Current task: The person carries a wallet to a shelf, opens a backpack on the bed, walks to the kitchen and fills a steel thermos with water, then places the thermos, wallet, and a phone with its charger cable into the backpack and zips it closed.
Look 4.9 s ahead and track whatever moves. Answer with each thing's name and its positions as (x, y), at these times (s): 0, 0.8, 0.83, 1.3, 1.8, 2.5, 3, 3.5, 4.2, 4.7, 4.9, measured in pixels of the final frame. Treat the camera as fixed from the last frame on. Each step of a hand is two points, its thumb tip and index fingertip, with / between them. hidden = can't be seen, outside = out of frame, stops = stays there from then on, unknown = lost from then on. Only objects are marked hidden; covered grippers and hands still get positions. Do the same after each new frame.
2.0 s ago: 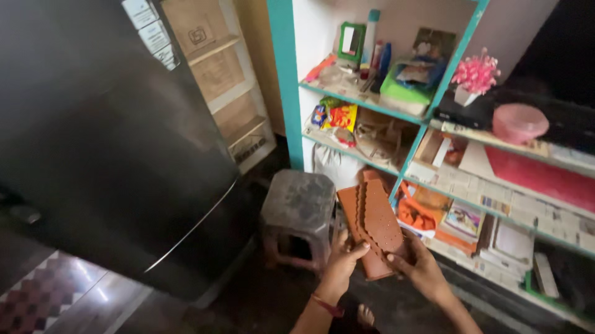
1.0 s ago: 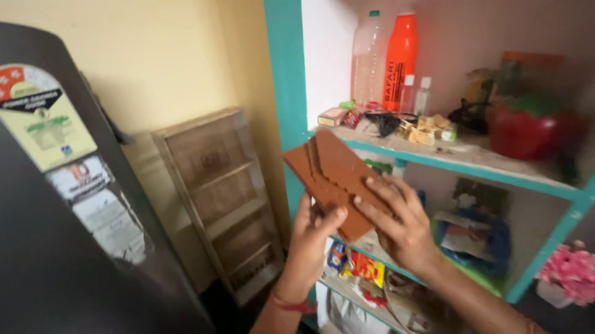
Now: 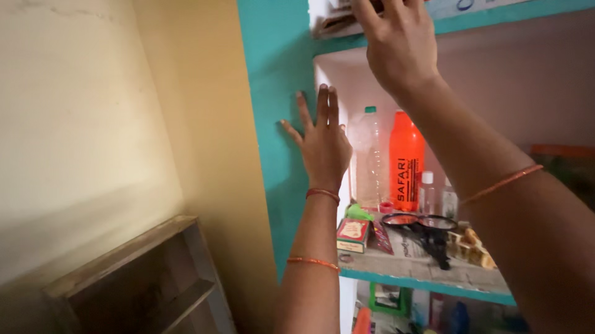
brown clutch purse: (342, 20) (352, 29) (352, 29) hidden hidden hidden hidden hidden hidden hidden hidden
left hand: (340, 127)/(329, 87) (324, 140)/(312, 106) (324, 147)/(310, 112) outside outside unknown
right hand: (379, 22)/outside (366, 171)/(370, 121) (369, 178)/(375, 129) outside/(443, 333) outside unknown

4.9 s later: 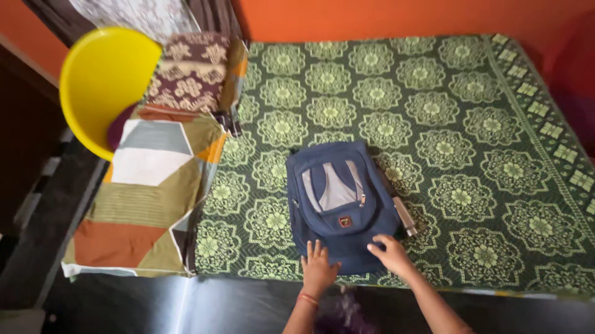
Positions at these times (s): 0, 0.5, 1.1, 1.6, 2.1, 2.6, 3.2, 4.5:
navy blue backpack: (340, 206) (341, 205) (341, 203) (340, 200) (340, 192) (339, 183) (339, 188) (341, 188)
dark leather wallet: hidden hidden hidden hidden hidden hidden (343, 196) (332, 185)
left hand: (339, 264)/(325, 247) (344, 250)/(332, 237) (329, 225)/(326, 230) (311, 181)/(320, 181) (310, 171)/(319, 171) (307, 171)/(316, 173) (313, 178)/(320, 178) (328, 180)/(324, 177)
right hand: (368, 246)/(374, 237) (361, 222)/(374, 216) (369, 209)/(369, 213) (372, 185)/(369, 178) (339, 200)/(340, 194) (325, 181)/(325, 185) (343, 189)/(341, 189) (337, 205)/(336, 196)

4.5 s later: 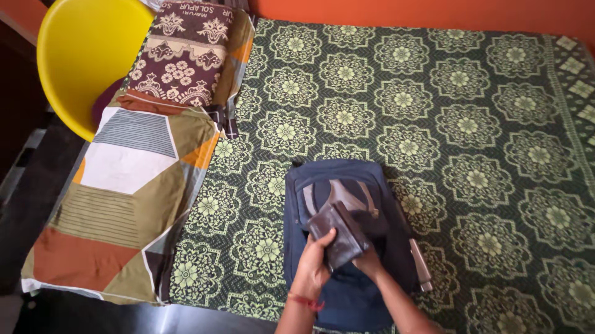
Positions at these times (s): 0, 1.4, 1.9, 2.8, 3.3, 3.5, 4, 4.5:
dark leather wallet: (337, 235) (330, 245) (330, 245) (330, 263) (354, 324) outside outside outside
red-lensed sunglasses: hidden hidden hidden (387, 302) (433, 317) outside outside hidden
left hand: (333, 231)/(329, 221) (319, 240)/(328, 236) (317, 239)/(328, 236) (319, 259)/(328, 255) (353, 319)/(351, 304) outside outside outside
right hand: (341, 245)/(341, 233) (341, 239)/(340, 223) (338, 235)/(340, 220) (372, 294)/(386, 298) outside/(438, 327) outside outside outside

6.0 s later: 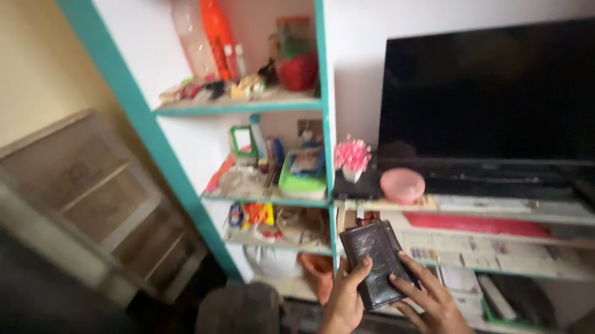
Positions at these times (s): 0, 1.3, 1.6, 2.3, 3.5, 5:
red-lensed sunglasses: (364, 221) outside outside outside outside hidden
left hand: (366, 260)/(367, 247) outside outside outside outside outside

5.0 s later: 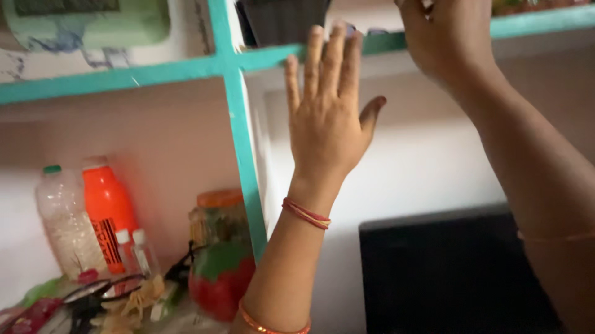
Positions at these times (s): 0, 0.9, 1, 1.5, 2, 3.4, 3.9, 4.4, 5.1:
left hand: (387, 97)/(355, 34) outside outside unknown

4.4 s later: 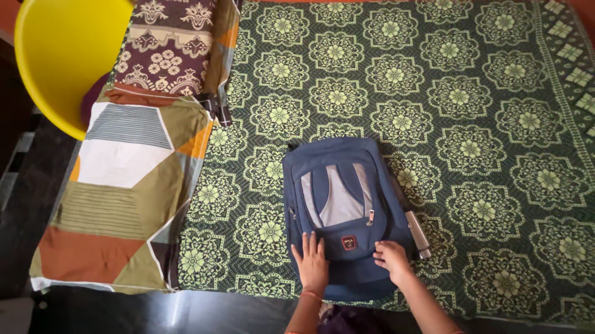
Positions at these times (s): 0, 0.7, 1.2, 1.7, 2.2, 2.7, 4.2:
navy blue backpack: (346, 217) (346, 218) (348, 215) (348, 207) (345, 202) (347, 218) (348, 223)
black phone: hidden hidden hidden hidden hidden (371, 235) (456, 303)
left hand: (328, 261)/(320, 238) (327, 191)/(319, 192) (326, 178)/(320, 181) (321, 180)/(317, 182) (321, 186)/(316, 188) (320, 178)/(315, 184) (436, 284)/(435, 282)
right hand: (375, 243)/(376, 242) (389, 204)/(385, 196) (356, 217)/(358, 211) (338, 192)/(351, 178) (335, 194)/(343, 181) (366, 224)/(361, 227) outside/(465, 320)

